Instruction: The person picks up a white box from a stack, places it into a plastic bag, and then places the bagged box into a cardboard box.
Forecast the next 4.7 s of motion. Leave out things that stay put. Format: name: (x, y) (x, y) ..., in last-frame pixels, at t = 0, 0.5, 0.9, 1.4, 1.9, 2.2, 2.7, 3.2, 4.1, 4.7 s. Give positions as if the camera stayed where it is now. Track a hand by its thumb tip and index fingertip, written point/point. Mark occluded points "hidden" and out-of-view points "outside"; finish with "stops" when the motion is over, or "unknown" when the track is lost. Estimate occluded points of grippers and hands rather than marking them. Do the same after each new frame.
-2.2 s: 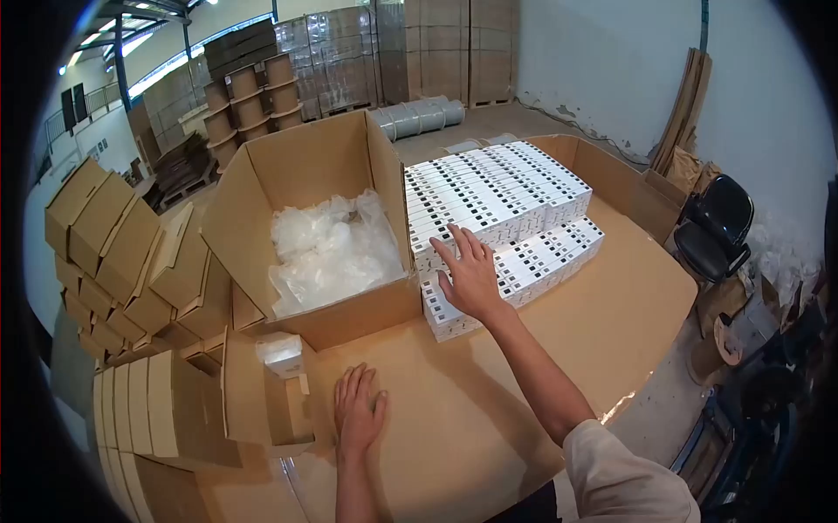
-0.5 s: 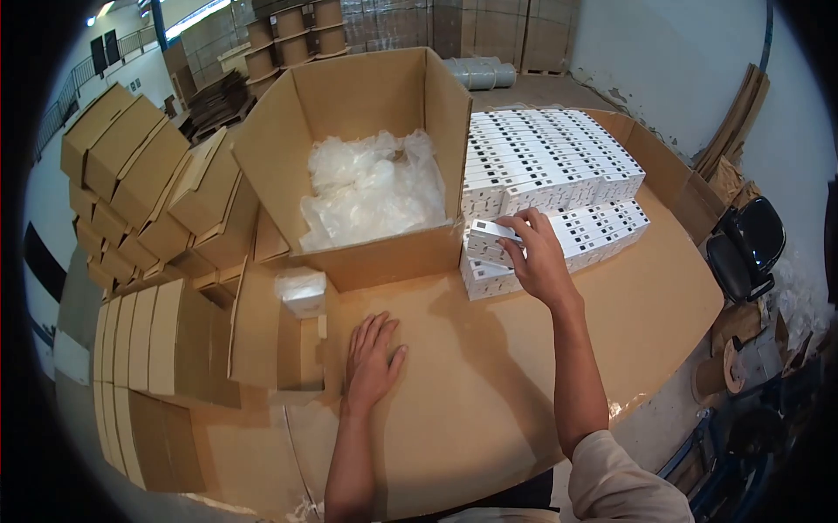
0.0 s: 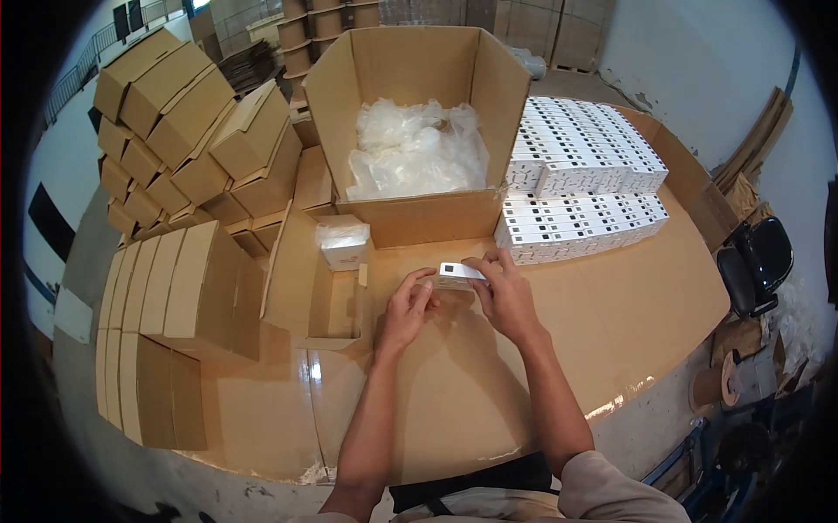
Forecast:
small white box: (461, 276) (444, 275) (448, 278) stops
clear plastic bag: hidden hidden hidden hidden hidden (378, 177) (366, 95) (450, 312) stops
left hand: (431, 285)/(433, 275) (432, 291)/(422, 270) (432, 292)/(425, 275) (428, 284)/(412, 264) (390, 184)/(381, 161) (380, 169)/(368, 170) (365, 106)/(354, 119) (437, 306)/(426, 295) (420, 303)/(422, 305) (412, 300)/(420, 303)
right hand: (475, 282)/(469, 265) (464, 292)/(470, 285) (467, 293)/(476, 284) (478, 296)/(483, 278) (482, 292)/(485, 273) (479, 290)/(481, 274) (480, 291)/(483, 272) (493, 292)/(490, 287) (483, 287)/(479, 292) (473, 295)/(476, 306)

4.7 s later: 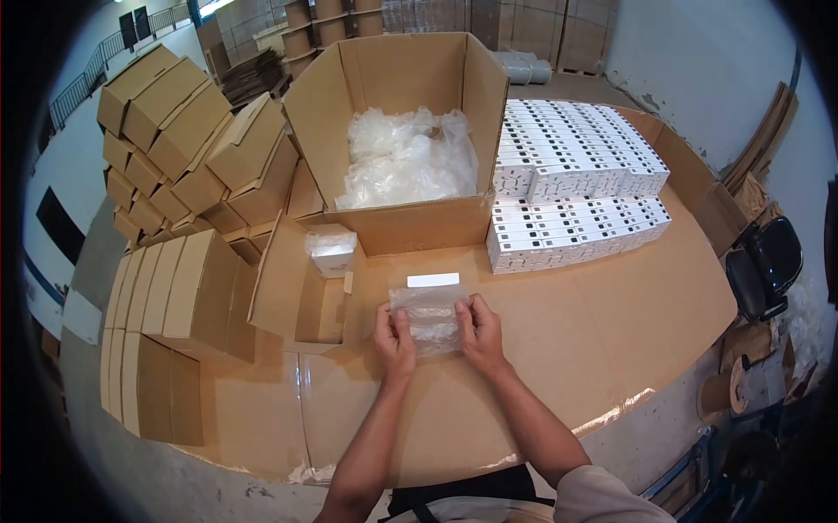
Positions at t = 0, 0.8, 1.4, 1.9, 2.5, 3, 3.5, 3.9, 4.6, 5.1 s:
small white box: (433, 285) (433, 285) (433, 285) (433, 285) (433, 285) (433, 285) (452, 269) (466, 262) (447, 276) (450, 292)
clear plastic bag: (429, 319) (441, 333) (435, 335) (438, 335) (434, 331) (435, 324) (435, 325) (436, 320) (435, 324) (436, 331)
left hand: (395, 307)/(404, 310) (449, 330)/(428, 308) (452, 338)/(438, 326) (453, 346)/(438, 335) (453, 352)/(441, 336) (446, 345)/(437, 330) (447, 344)/(434, 330) (447, 341)/(435, 326) (446, 340)/(434, 325) (439, 339)/(423, 324)
right hand: (456, 303)/(461, 314) (459, 318)/(463, 305) (451, 326)/(453, 316) (451, 327)/(451, 317) (433, 310)/(441, 309) (459, 295)/(458, 270) (468, 280)/(478, 258) (483, 282)/(502, 269) (471, 292)/(488, 282) (474, 295)/(487, 281)

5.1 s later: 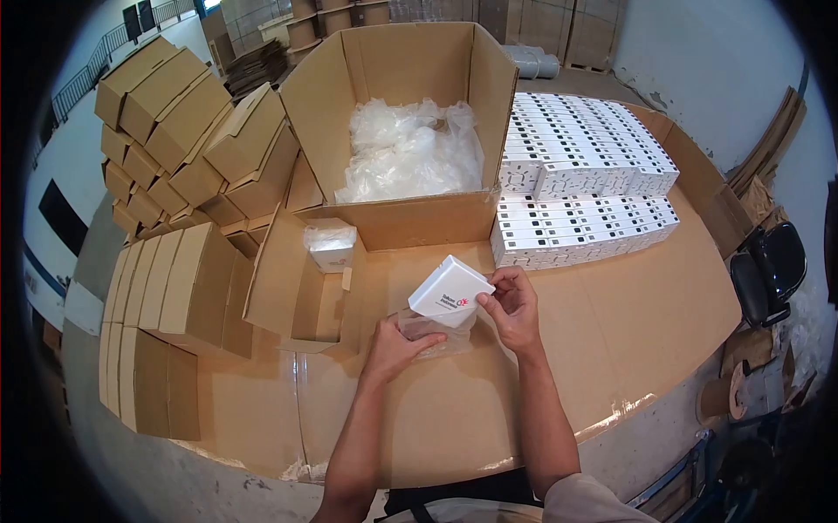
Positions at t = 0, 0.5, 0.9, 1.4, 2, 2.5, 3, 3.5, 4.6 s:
small white box: (452, 292) (458, 296) (456, 303) (448, 292) (442, 296) (436, 296) (439, 319) (437, 315) (433, 313)
clear plastic bag: (436, 329) (442, 337) (443, 341) (440, 337) (433, 336) (433, 334) (436, 317) (434, 308) (429, 309)
left hand: (440, 339)/(423, 322) (444, 338)/(433, 321) (444, 339)/(434, 326) (433, 319)/(430, 313) (414, 303)/(416, 304) (401, 300)/(413, 306) (404, 300)/(415, 303) (398, 299)/(414, 290) (414, 307)/(398, 299)
right hand: (477, 295)/(490, 281) (486, 291)/(496, 278) (483, 293)/(492, 280) (471, 288)/(479, 275) (462, 295)/(467, 274) (452, 309)/(457, 271) (459, 302)/(458, 297) (460, 298)/(459, 289) (450, 301)/(457, 306)

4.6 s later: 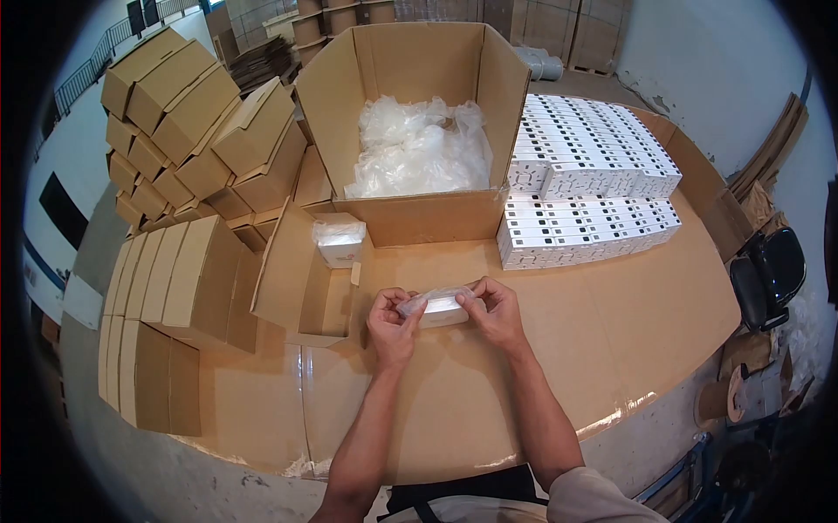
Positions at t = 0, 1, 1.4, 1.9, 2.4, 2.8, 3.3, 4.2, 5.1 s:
small white box: (443, 309) (443, 307) (446, 302) (452, 302) (449, 301) (449, 301) (448, 299) (346, 228) (328, 243)
clear plastic bag: (437, 305) (437, 303) (441, 300) (450, 300) (446, 300) (447, 301) (442, 297) (341, 226) (325, 242)
left hand: (422, 302)/(407, 295) (422, 293)/(404, 278) (421, 291)/(396, 278) (442, 306)/(437, 289) (433, 304)/(423, 283) (435, 304)/(420, 280) (428, 373)/(405, 335) (430, 430)/(420, 397) (428, 427)/(421, 396)
right hand: (458, 297)/(465, 302) (455, 310)/(451, 294) (459, 305)/(461, 291) (462, 305)/(465, 289) (464, 304)/(464, 283) (466, 305)/(465, 284) (467, 301)/(467, 282) (379, 234)/(374, 218) (351, 242)/(342, 232)

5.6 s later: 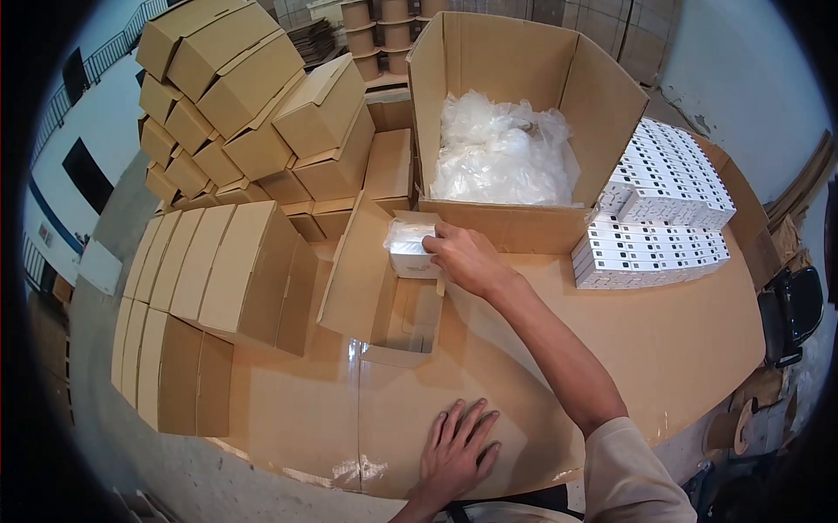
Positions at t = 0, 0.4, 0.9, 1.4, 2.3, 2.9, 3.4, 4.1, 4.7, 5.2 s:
small white box: (644, 207) (644, 207) (644, 207) (644, 207) (646, 214) (643, 243) (585, 280) (532, 275) (526, 283) (524, 287)
left hand: (497, 446)/(495, 415) (501, 444)/(499, 414) (522, 403)/(521, 371) (536, 314)/(530, 285) (533, 321)/(529, 289) (529, 319)/(525, 295) (523, 302)/(518, 286) (514, 287)/(507, 268) (505, 297)/(499, 277) (504, 299)/(496, 279)
right hand: (438, 258)/(432, 249) (441, 257)/(439, 255) (510, 291)/(495, 260) (656, 229)/(667, 198) (662, 219)/(663, 199) (657, 255)/(663, 238) (596, 289)/(605, 273) (555, 298)/(554, 287) (550, 299)/(557, 293) (549, 300)/(557, 295)

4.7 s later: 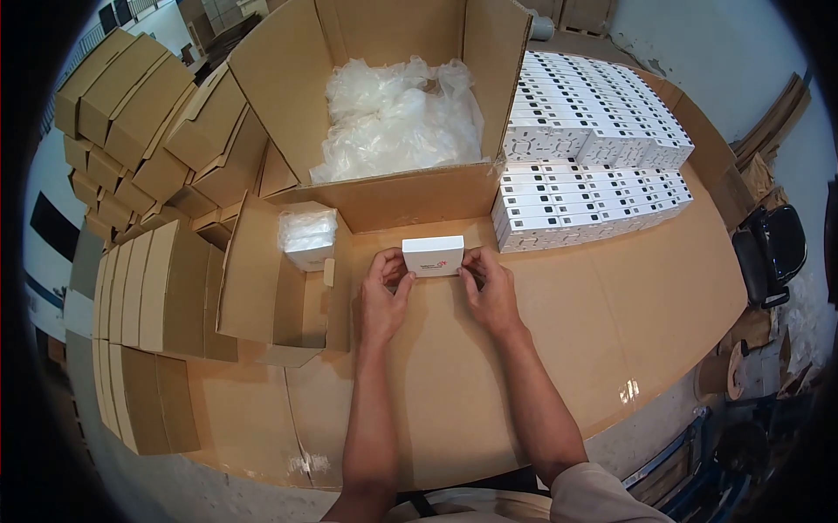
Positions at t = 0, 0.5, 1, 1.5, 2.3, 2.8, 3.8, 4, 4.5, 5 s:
clear plastic bag: hidden hidden hidden hidden (367, 134) (347, 118) (440, 312) (440, 308) (455, 285) (450, 276)
left hand: (410, 275)/(401, 254) (410, 277)/(399, 256) (416, 281)/(399, 251) (389, 271)/(378, 242) (357, 128)/(358, 129) (323, 107)/(324, 104) (422, 307)/(431, 299) (407, 294)/(412, 292) (409, 304)/(402, 296) (397, 300)/(398, 295)
right hand: (463, 271)/(469, 263) (462, 272)/(470, 266) (464, 273)/(471, 264) (470, 276)/(473, 261) (468, 274)/(472, 261) (468, 275)/(472, 260) (455, 312)/(459, 300) (467, 305)/(467, 291) (492, 279)/(491, 286) (491, 280)/(490, 282)

